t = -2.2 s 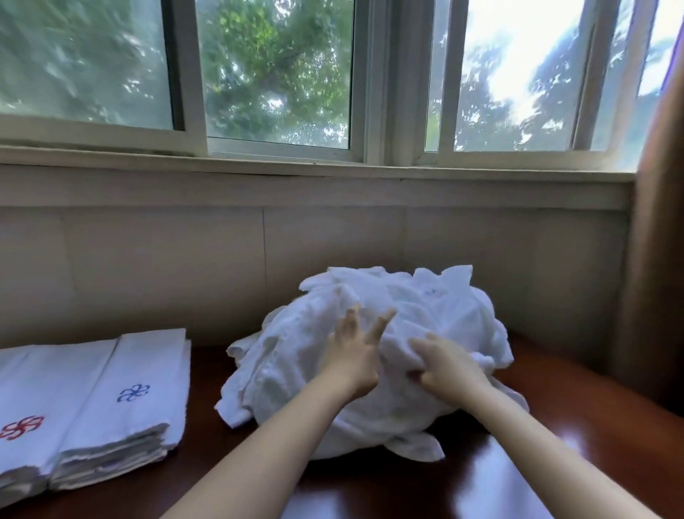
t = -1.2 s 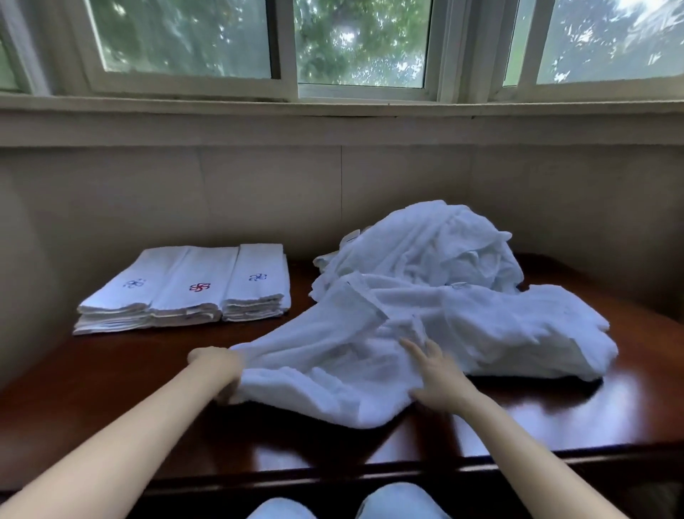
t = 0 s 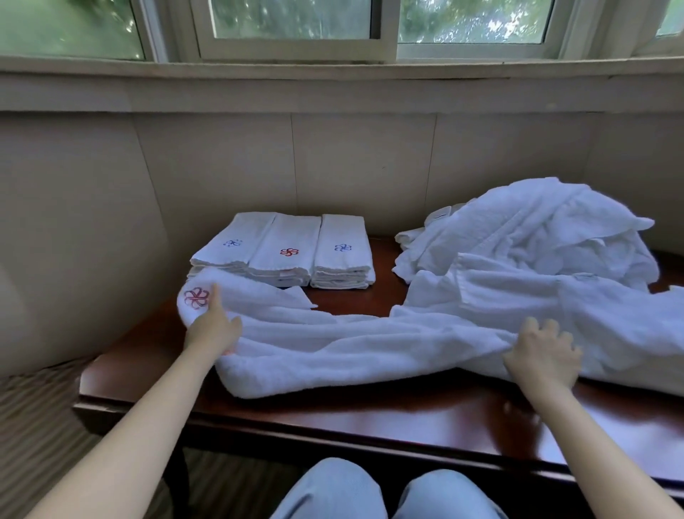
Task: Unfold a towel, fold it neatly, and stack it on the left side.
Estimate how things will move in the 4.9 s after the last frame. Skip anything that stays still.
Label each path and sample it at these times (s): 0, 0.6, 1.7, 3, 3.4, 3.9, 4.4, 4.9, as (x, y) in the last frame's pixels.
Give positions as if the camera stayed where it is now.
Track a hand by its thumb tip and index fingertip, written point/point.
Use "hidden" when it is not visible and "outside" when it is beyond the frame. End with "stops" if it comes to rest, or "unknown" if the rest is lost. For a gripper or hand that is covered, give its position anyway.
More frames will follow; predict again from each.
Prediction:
white towel with red flower: (342, 345) (366, 365) (413, 313) (401, 285) (393, 383) (400, 370) (381, 371) (365, 385)
left hand: (233, 315)/(211, 284) (263, 382)/(265, 381) (385, 357)/(374, 318) (218, 247)/(230, 248) (346, 354)/(350, 331) (408, 311)/(400, 300) (392, 340)/(367, 315) (277, 325)/(259, 320)
right hand: (525, 349)/(534, 340) (339, 402)/(357, 391) (478, 253)/(460, 257) (582, 317)/(600, 313) (485, 345)/(486, 347) (492, 311)/(528, 286) (495, 296)/(516, 288) (458, 361)/(461, 354)

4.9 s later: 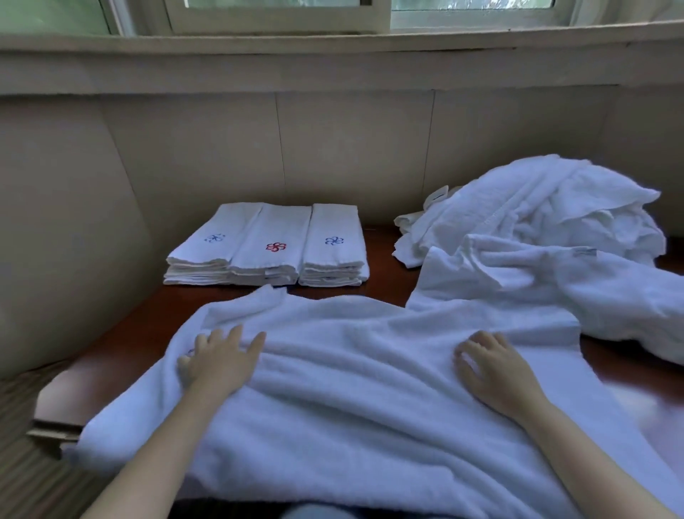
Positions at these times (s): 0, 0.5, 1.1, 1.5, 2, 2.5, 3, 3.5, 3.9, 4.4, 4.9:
white towel with red flower: (358, 396) (355, 401) (324, 371) (322, 374) (334, 385) (356, 395) (375, 396) (377, 392) (374, 399) (378, 397) (369, 393)
left hand: (260, 332)/(241, 325) (193, 328)/(182, 312) (189, 278)/(185, 265) (153, 282)/(163, 278) (163, 348)/(158, 325) (373, 333)/(357, 319) (392, 327)/(374, 308) (395, 330)/(377, 309) (408, 345)/(386, 317) (406, 344)/(384, 317) (370, 333)/(344, 312)
right hand: (460, 368)/(463, 359) (440, 314)/(439, 315) (434, 253)/(438, 253) (433, 282)/(433, 277) (443, 362)/(428, 352) (498, 362)/(493, 348) (558, 353)/(570, 360) (581, 303)/(585, 300) (554, 339)/(561, 309) (587, 339)/(579, 324) (513, 317)/(519, 307)

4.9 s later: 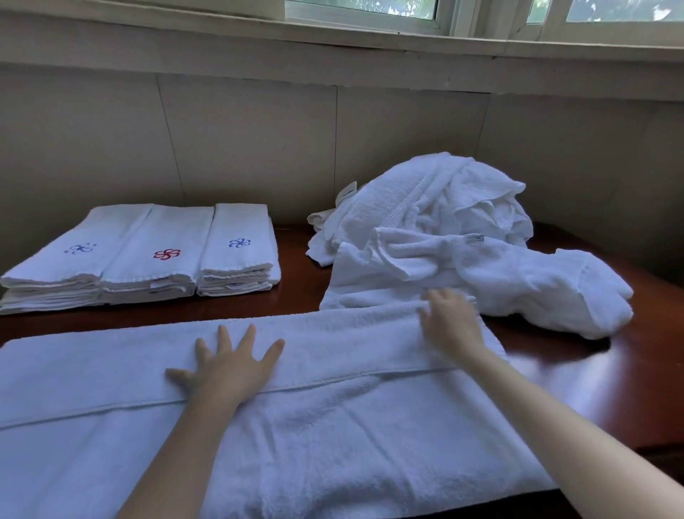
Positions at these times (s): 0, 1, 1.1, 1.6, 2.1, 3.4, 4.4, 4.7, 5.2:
white towel with red flower: (283, 407) (247, 405) (241, 408) (245, 349) (237, 340) (290, 394) (276, 377) (246, 388) (251, 390)
left hand: (280, 341)/(251, 321) outside/(89, 455) outside/(45, 483) outside (24, 341)/(15, 312) (167, 359)/(170, 349) outside outside (33, 386)/outside
right hand: (420, 305)/(426, 294) outside/(121, 464) (135, 484)/(139, 462) (269, 318)/(266, 324) (257, 300)/(279, 303) (502, 345)/(504, 346) (235, 354)/(241, 337) (213, 368)/(220, 350) (190, 402)/(197, 360)

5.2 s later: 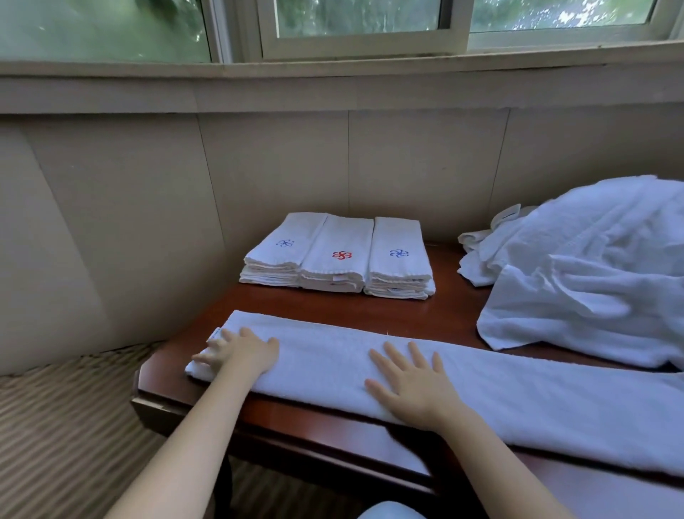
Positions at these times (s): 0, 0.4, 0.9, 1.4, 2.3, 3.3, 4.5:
white towel with red flower: (411, 385) (415, 385) (448, 389) (523, 400) (580, 407) (535, 384) (438, 362)
left hand: (266, 335)/(238, 328) (264, 329)/(264, 312) (280, 331)/(275, 327) (413, 324)/(423, 317) (482, 367)/(418, 341) (426, 322)/(378, 305) (413, 318)/(407, 282)
right hand: (368, 378)/(371, 346) (369, 376)/(371, 345) (387, 361)/(382, 350) (481, 363)/(476, 360) outside (611, 398)/(635, 396) (459, 317)/(457, 277)

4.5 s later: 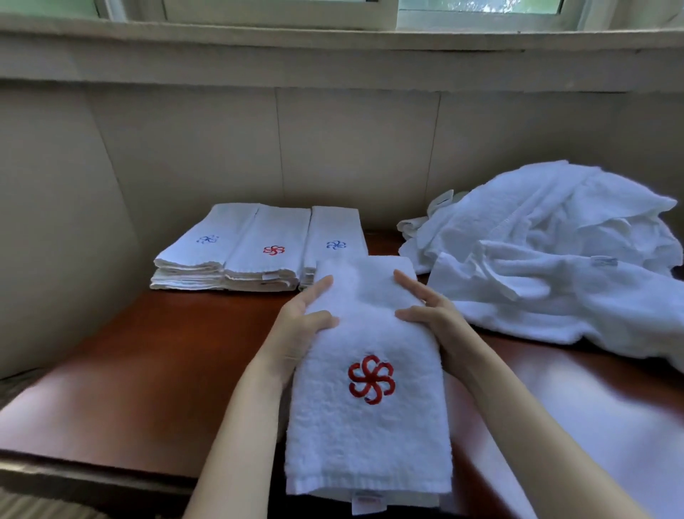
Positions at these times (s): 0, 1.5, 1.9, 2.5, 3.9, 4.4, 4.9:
white towel with red flower: (369, 369) (196, 218) (192, 210) (208, 222) stops
white towel with purple flower: (540, 291) (540, 291) (540, 291) (540, 291) (473, 336) (361, 342) (280, 346)
plain white towel: (652, 316) (652, 316) (652, 316) (652, 316) (652, 316) (669, 325) outside
left hand: (342, 322)/(337, 279) (165, 255)/(163, 248) (179, 263)/(163, 233) (401, 294)/(402, 274) (448, 327)/(476, 323) unknown
right hand: (392, 315)/(389, 271) (227, 235)/(241, 234) (225, 271)/(231, 252) (505, 275)/(504, 253) (486, 311)/(478, 256) unknown

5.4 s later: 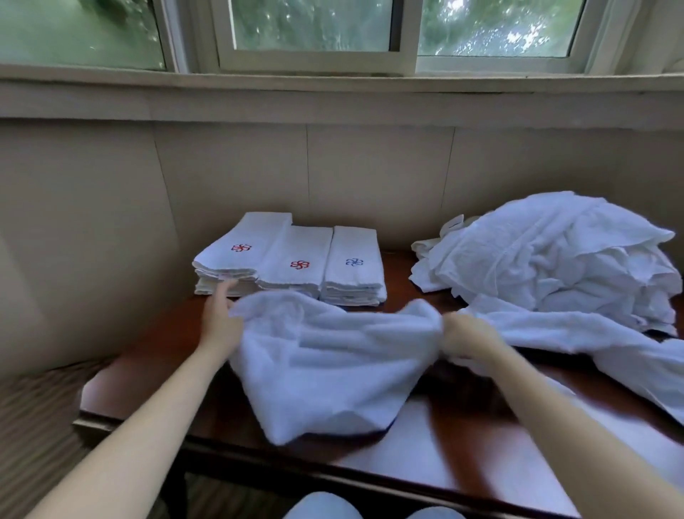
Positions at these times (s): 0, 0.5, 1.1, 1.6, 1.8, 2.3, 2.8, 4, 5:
white towel with purple flower: (337, 358) (395, 371) (348, 374) (361, 394) (347, 393) (360, 325) (383, 299) (356, 433) (358, 394)
left hand: (240, 319)/(238, 284) (359, 361)/(375, 329) (275, 345)/(294, 308) (353, 372)/(351, 370) (309, 362)/(344, 346) (277, 234)/(283, 225) (213, 292)/(245, 289) (248, 336)/(246, 336) (202, 367)/(212, 352)
right hand: (443, 341)/(442, 334) (457, 400)/(457, 352) (480, 324)/(452, 322) (496, 439)/(490, 428) (492, 384)/(503, 383) (529, 258)/(524, 262) (582, 338)/(558, 337) (527, 357)/(523, 349) (412, 366)/(399, 358)

